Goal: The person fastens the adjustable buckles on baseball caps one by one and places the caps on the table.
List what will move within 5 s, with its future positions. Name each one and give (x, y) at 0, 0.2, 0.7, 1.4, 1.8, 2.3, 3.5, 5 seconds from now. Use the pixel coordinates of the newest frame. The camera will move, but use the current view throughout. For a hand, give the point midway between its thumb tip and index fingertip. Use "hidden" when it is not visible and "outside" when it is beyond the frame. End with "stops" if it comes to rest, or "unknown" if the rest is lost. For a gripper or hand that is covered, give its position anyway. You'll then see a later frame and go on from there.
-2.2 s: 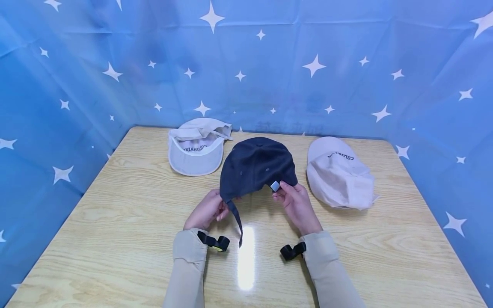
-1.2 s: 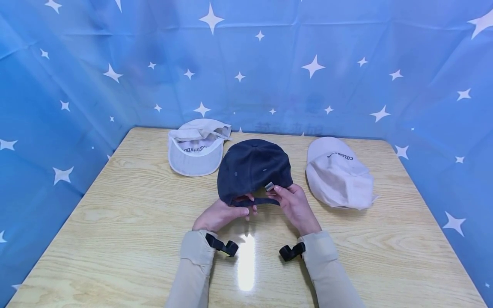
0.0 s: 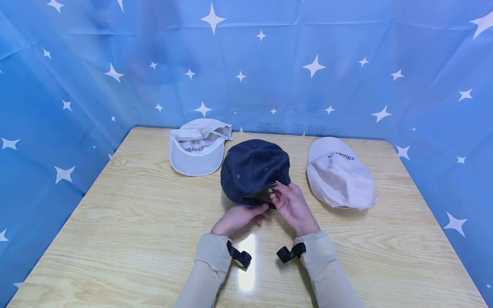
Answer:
navy baseball cap: (255, 168) (256, 167) (253, 160) (249, 156) (248, 148) (249, 145) stops
left hand: (275, 209) (275, 211) (265, 197) (259, 187) (260, 172) (261, 169) stops
right hand: (283, 185) (285, 184) (287, 181) (282, 178) (278, 170) (280, 168) (276, 165) (273, 169)

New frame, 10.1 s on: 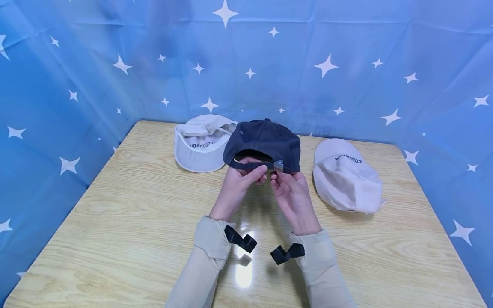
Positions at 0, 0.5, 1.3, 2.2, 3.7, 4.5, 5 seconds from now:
navy baseball cap: (263, 140) (263, 143) (262, 161) stops
left hand: (271, 167) (272, 172) (270, 192) (270, 192) (273, 194) stops
right hand: (286, 168) (286, 172) (285, 191) (288, 192) (288, 192) (284, 194) (282, 194)

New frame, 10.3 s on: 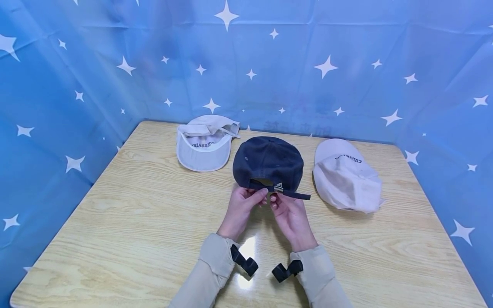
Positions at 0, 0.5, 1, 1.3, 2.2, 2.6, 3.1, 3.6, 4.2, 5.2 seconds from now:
navy baseball cap: (268, 161) (268, 162) (267, 163) (266, 163) (267, 164) (267, 164) (268, 164) (268, 164) (267, 168) (271, 174)
left hand: (271, 190) (273, 191) (274, 192) (273, 191) (274, 192) (273, 191) (274, 191) (257, 183) (253, 175) (253, 177)
right hand: (286, 190) (283, 190) (280, 191) (279, 193) (280, 192) (282, 190) (284, 190) (297, 181) (299, 179) (304, 180)

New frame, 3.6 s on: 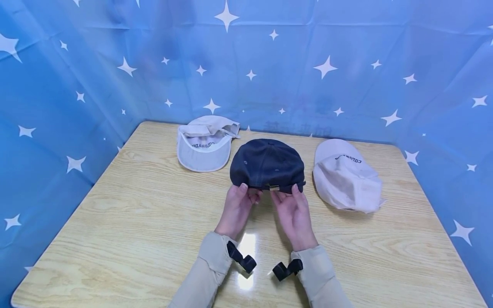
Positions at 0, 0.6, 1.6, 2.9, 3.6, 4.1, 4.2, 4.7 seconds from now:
navy baseball cap: (267, 164) (267, 168) (271, 174) (252, 164) (250, 164) (246, 164) (244, 164) (232, 163)
off-white baseball cap with lettering: (205, 143) (205, 143) (205, 143) (205, 143) (205, 143) (200, 143) (198, 143) (176, 143)
left hand: (257, 183) (253, 175) (253, 177) (231, 170) (194, 169) (201, 163) (202, 162) (191, 163)
right hand: (296, 181) (299, 179) (304, 180) (285, 164) (282, 162) (277, 161) (276, 161) (264, 161)

